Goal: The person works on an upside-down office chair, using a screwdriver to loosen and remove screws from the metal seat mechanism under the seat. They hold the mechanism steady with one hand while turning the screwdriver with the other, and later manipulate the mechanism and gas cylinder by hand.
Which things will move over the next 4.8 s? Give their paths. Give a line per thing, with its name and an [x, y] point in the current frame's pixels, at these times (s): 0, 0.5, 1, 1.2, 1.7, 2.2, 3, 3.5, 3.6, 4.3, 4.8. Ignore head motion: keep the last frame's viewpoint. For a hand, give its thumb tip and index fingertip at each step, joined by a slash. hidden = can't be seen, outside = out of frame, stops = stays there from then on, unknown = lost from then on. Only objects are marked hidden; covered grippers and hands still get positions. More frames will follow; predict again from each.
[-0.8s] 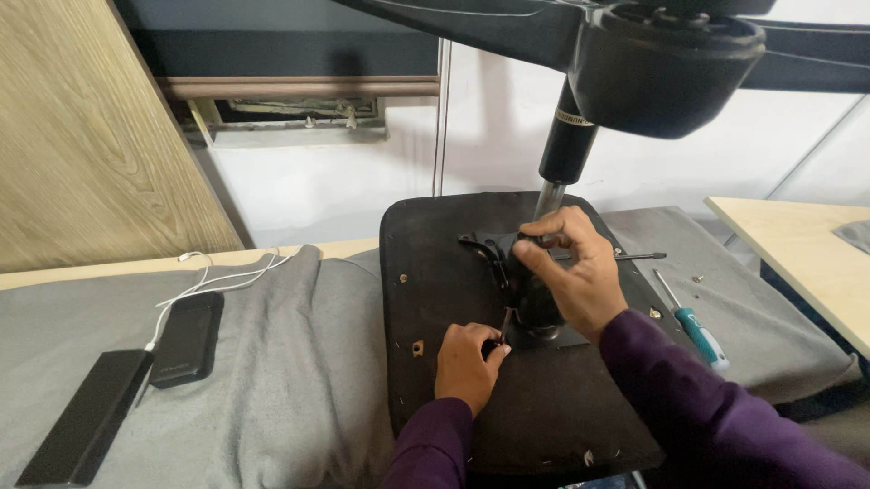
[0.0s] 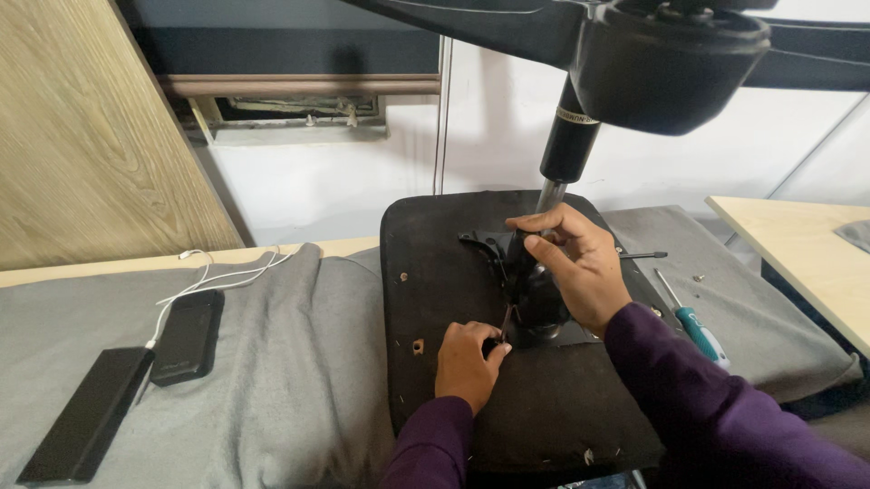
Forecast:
right hand: [526, 242]/[522, 237] [526, 245]/[523, 236] [507, 256]/[522, 244] [525, 242]/[522, 240] [520, 251]/[526, 244] [512, 256]/[527, 245] [524, 245]/[521, 237] [512, 251]/[529, 241] [521, 244]/[526, 239] [530, 246]/[527, 238] [517, 253]/[533, 244]

